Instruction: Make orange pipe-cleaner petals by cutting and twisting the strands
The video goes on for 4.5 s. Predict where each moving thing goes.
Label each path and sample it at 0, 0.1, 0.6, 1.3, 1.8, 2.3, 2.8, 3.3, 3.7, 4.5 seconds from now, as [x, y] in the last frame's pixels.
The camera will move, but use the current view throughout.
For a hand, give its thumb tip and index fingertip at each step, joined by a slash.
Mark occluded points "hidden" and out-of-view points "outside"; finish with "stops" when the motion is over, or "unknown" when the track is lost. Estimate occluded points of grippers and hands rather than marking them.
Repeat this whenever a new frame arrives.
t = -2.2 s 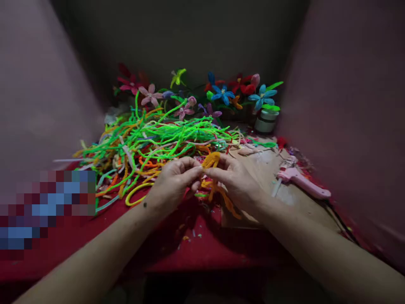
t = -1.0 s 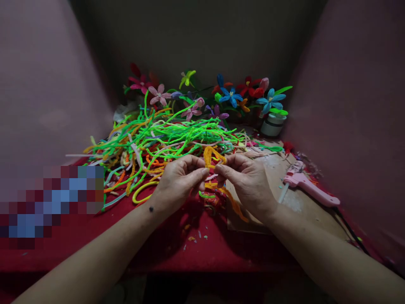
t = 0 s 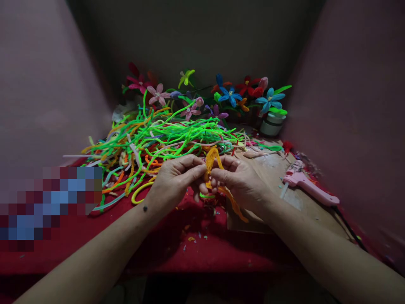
orange pipe-cleaner petal: [212, 160] [213, 163] [213, 170] [213, 173] [211, 176] [214, 170] [212, 170] [211, 165] stops
left hand: [209, 167]/[209, 173] [211, 170]/[211, 177] [205, 167]/[203, 174] [207, 170]/[201, 183] [206, 169]/[201, 181] [207, 172]/[212, 167] [208, 177]/[210, 186] [208, 175]/[205, 186] [209, 174]/[209, 180] [212, 173]/[212, 172]
right hand: [213, 170]/[211, 169] [215, 165]/[210, 166] [216, 166]/[217, 168] [213, 170]/[213, 173] [205, 179]/[209, 176] [208, 175]/[213, 168] [213, 165]/[210, 174] [211, 168]/[210, 166] [208, 173]/[213, 166] [211, 176]/[214, 179]

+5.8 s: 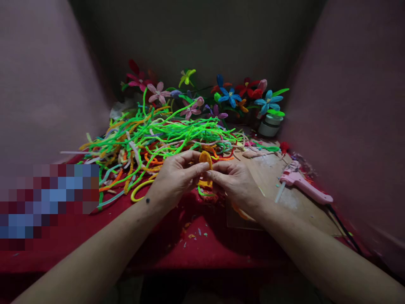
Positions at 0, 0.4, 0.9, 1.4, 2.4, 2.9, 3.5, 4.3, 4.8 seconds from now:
orange pipe-cleaner petal: [206, 162] [203, 168] [203, 171] [195, 162] [200, 176] [206, 171] [218, 156] [218, 154] [212, 160]
left hand: [211, 165]/[209, 164] [208, 162]/[205, 163] [206, 160]/[203, 165] [204, 162]/[200, 171] [202, 161]/[199, 169] [194, 185]/[194, 192] [213, 175]/[212, 178] [216, 191]/[213, 193] [203, 175]/[205, 176]
right hand: [203, 173]/[207, 182] [201, 178]/[206, 187] [201, 179]/[209, 188] [194, 176]/[199, 184] [200, 185]/[206, 194] [201, 177]/[208, 190] [213, 163]/[220, 173] [214, 160]/[220, 170] [206, 168]/[209, 175]

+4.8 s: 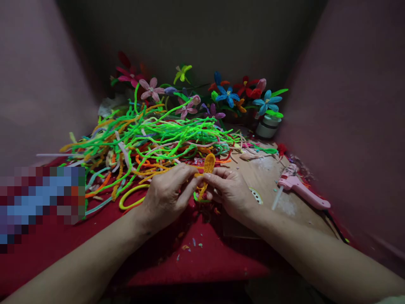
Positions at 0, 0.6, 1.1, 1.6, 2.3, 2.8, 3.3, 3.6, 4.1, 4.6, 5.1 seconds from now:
orange pipe-cleaner petal: [208, 165] [210, 165] [213, 162] [214, 161] [198, 173] [193, 183] [194, 186] [194, 189] [196, 191] [195, 187] [207, 171]
left hand: [198, 182]/[201, 182] [194, 166]/[192, 181] [212, 186]/[206, 192] [218, 191]/[206, 197] [201, 174]/[199, 176] [196, 172]/[194, 180] [200, 178]/[199, 181] [198, 181]/[191, 192] [202, 182]/[198, 192] [199, 173]/[192, 190] [204, 187]/[194, 197]
right hand: [202, 175]/[205, 181] [204, 174]/[204, 179] [207, 171]/[213, 178] [206, 171]/[207, 178] [195, 185]/[201, 196] [191, 194]/[202, 202] [191, 197]/[194, 207] [189, 201]/[197, 210] [189, 197]/[199, 208] [191, 194]/[199, 206] [200, 180]/[205, 186]

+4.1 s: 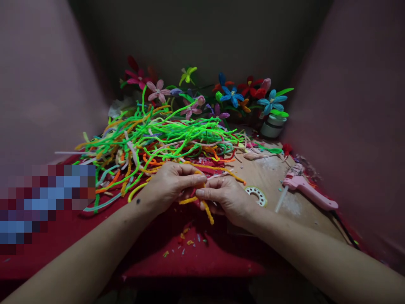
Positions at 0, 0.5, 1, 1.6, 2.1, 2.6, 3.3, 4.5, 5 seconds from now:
orange pipe-cleaner petal: [201, 187] [200, 183] [212, 168] [210, 166] [205, 170] [204, 174] [202, 176] [198, 183] [199, 182]
left hand: [207, 179]/[203, 189] [204, 170]/[197, 187] [209, 184]/[199, 194] [205, 176]/[197, 187] [205, 178]/[205, 181] [200, 181]/[201, 183] [207, 174]/[203, 185] stops
right hand: [194, 193]/[204, 204] [196, 190]/[204, 202] [204, 176]/[209, 183] [211, 174]/[207, 178] [204, 183]/[209, 190] [209, 188]/[210, 194] [202, 187]/[205, 193] [201, 191]/[199, 194] [202, 188]/[199, 199]

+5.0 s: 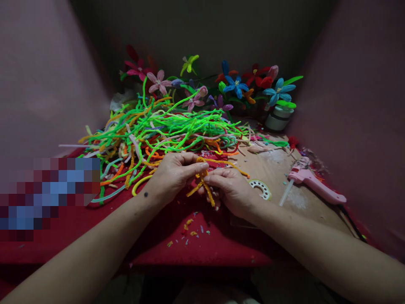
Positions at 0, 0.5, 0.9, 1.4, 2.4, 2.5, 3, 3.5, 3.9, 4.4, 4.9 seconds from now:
orange pipe-cleaner petal: [202, 175] [205, 170] [213, 163] [213, 161] [217, 161] [218, 162] [215, 164] [213, 167] [214, 171] [213, 162] [214, 162]
left hand: [210, 165]/[204, 175] [209, 161]/[206, 167] [208, 176]/[204, 182] [206, 175]/[203, 180] [209, 170]/[210, 176] [209, 172]/[208, 178] [206, 173]/[203, 182] [213, 176]/[207, 184] [214, 177]/[206, 186] [209, 170]/[202, 181] [208, 173]/[206, 183]
right hand: [205, 180]/[202, 191] [203, 180]/[205, 178] [208, 173]/[210, 174] [210, 169]/[211, 175] [214, 171]/[213, 170] [214, 173]/[213, 172] [211, 178]/[211, 179] [213, 161]/[214, 169] [215, 159]/[219, 166] [208, 166]/[212, 173] [208, 170]/[215, 177]

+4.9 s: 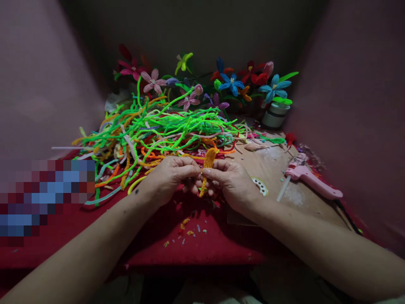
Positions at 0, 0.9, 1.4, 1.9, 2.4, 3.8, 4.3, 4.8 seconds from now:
orange pipe-cleaner petal: [209, 160] [205, 172] [206, 165] [212, 159] [210, 164] [221, 160] [223, 157] [222, 155]
left hand: [203, 172]/[201, 182] [206, 171]/[210, 174] [183, 143]/[186, 145] [208, 172]/[205, 172] [208, 172]/[206, 177] [205, 167]/[202, 177] unknown
right hand: [202, 169]/[210, 176] [199, 182]/[209, 186] [199, 176]/[208, 178] [206, 166]/[208, 167] [211, 157]/[207, 172] [210, 161]/[210, 169] [213, 158]/[217, 165] [211, 156]/[212, 165]

